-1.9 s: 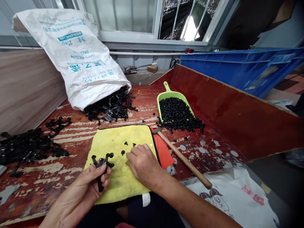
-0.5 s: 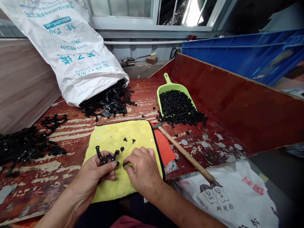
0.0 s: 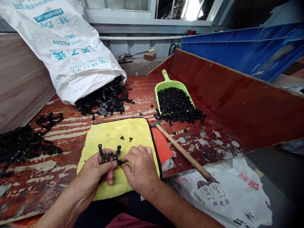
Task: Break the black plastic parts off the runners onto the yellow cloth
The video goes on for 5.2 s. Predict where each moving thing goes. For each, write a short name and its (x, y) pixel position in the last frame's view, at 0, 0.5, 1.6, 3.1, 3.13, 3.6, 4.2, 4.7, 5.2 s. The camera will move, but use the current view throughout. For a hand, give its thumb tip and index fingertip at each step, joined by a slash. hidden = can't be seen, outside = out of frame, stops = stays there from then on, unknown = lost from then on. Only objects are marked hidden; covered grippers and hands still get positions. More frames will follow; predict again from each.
small hammer with wooden handle: (180, 148) (180, 148) (148, 169) (171, 143) (172, 143) (177, 149) stops
black plastic scissor linkage: (108, 158) (110, 157) (109, 158) (111, 159) (111, 159) (111, 159) (110, 164) (109, 169) (98, 170)
left hand: (120, 161)/(115, 159) (120, 159)/(114, 152) (119, 161)/(112, 157) (121, 161)/(114, 163) (121, 161)/(114, 163) (122, 161)/(117, 164) (107, 164)/(102, 156) (116, 172)/(119, 161) (111, 169)/(110, 163)
right hand: (124, 164)/(122, 164) (123, 165)/(122, 165) (163, 180)/(148, 162) (170, 143)/(166, 137) (170, 143)/(166, 136) (125, 165)/(121, 164) (125, 165)/(121, 168) (127, 162)/(122, 157) (121, 173)/(121, 175)

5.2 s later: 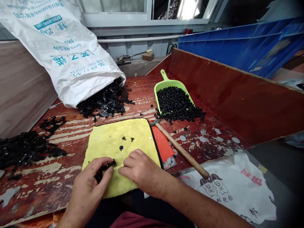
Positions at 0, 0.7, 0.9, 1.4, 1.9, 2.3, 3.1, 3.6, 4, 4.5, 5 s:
black plastic scissor linkage: (102, 170) (92, 174) (96, 168) (104, 170) (104, 169) (105, 170) (105, 175) (107, 178) stops
left hand: (114, 169)/(113, 163) (99, 166)/(100, 161) (108, 166)/(107, 165) (115, 164)/(113, 168) (116, 164)/(114, 167) (114, 166)/(114, 167) (116, 163)/(110, 173) (113, 167)/(106, 179) (114, 164)/(106, 174) (118, 164)/(108, 173) (118, 165)/(109, 174)
right hand: (124, 172)/(125, 174) (126, 163)/(126, 163) (122, 167)/(121, 167) (121, 167)/(120, 168) (121, 167)/(120, 167) (121, 168)/(119, 163) (121, 168)/(119, 170) (122, 169)/(121, 171) (123, 166)/(119, 166) (122, 170)/(120, 167) (168, 145)/(173, 143)

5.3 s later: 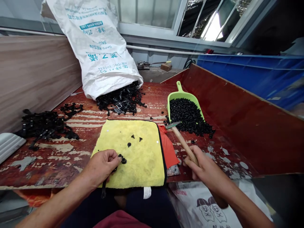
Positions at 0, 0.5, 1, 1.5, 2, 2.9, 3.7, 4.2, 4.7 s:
small hammer with wooden handle: (188, 150) (158, 173) (149, 175) (170, 154) (184, 153) (184, 153) (183, 153) (157, 171) (161, 161)
black plastic scissor linkage: (113, 168) (113, 169) (112, 170) (111, 160) (106, 152) (114, 145) stops
small black plastic pin: (129, 144) (129, 144) (129, 144) (129, 144) (129, 144) (126, 155) hidden hidden hidden
left hand: (124, 158)/(116, 164) (123, 159)/(116, 164) (124, 158)/(117, 163) (123, 152)/(116, 155) (117, 152)/(111, 149) (128, 151)/(118, 147) stops
right hand: (185, 158)/(183, 153) (162, 184)/(151, 162) (159, 181)/(148, 161) (170, 159)/(162, 149) (137, 147)/(135, 144) (128, 158)/(128, 156) (178, 149)/(183, 149) (169, 179)/(162, 174) (165, 173)/(157, 154)

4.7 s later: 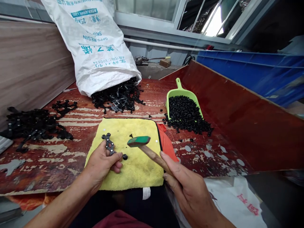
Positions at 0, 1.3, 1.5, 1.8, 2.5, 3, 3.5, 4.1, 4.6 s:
small hammer with wooden handle: (161, 163) (188, 159) (188, 159) (188, 159) (188, 159) (187, 149) (151, 167) (155, 167) (178, 147)
left hand: (126, 152)/(115, 150) (121, 154)/(115, 147) (120, 154)/(114, 148) (123, 154)/(115, 147) (125, 153)/(114, 147) (125, 152)/(114, 147) (124, 151)/(114, 148) (125, 151)/(115, 148) (116, 144)/(113, 146)
right hand: (165, 175)/(157, 155) (130, 158)/(130, 156) (124, 157)/(124, 157) (124, 157)/(125, 157) (135, 155)/(133, 148) (186, 155)/(183, 147) (159, 174)/(149, 157) (160, 174)/(151, 156) (178, 146)/(173, 143)

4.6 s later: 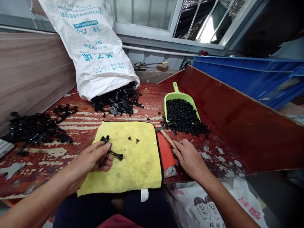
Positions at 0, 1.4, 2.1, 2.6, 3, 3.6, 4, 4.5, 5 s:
small hammer with wooden handle: (176, 149) (183, 155) (183, 155) (183, 155) (183, 155) (180, 152) (172, 167) (156, 164) (145, 175)
black plastic scissor linkage: (107, 150) (114, 161) (101, 164) (102, 165) (105, 163) (105, 162) stops
small black plastic pin: (137, 141) hidden (122, 159) (121, 157) (122, 158) hidden hidden hidden hidden
left hand: (115, 146)/(112, 148) (121, 151)/(116, 145) (117, 148)/(114, 158) (120, 154)/(114, 162) (122, 155)/(116, 163) (120, 157)/(114, 162) stops
right hand: (176, 147)/(172, 144) (122, 163)/(121, 162) (124, 161)/(123, 159) (124, 161)/(123, 159) (124, 161)/(123, 159) (177, 150)/(181, 150) (175, 171)/(166, 153) (161, 175)/(151, 156) (155, 181)/(144, 163)

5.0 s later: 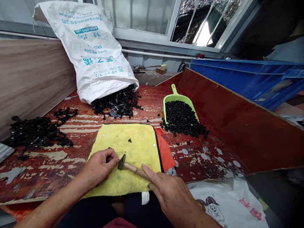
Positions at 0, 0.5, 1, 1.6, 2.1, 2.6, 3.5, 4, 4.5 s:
small hammer with wooden handle: (146, 175) (174, 163) (149, 157) (165, 149) (182, 147) (189, 155) stops
black plastic scissor linkage: (107, 162) (116, 158) (111, 161) (110, 162) hidden hidden hidden hidden hidden
left hand: (121, 158)/(116, 162) (122, 159)/(127, 156) (101, 171)/(96, 164) (95, 173)/(94, 159) unknown
right hand: (156, 182)/(145, 164) (178, 169)/(169, 153) (155, 163)/(144, 149) (167, 154)/(162, 141) (177, 147)/(173, 141) (151, 159)/(148, 151) (175, 147)/(170, 143) (184, 129)/(189, 123) (194, 120)/(197, 119)

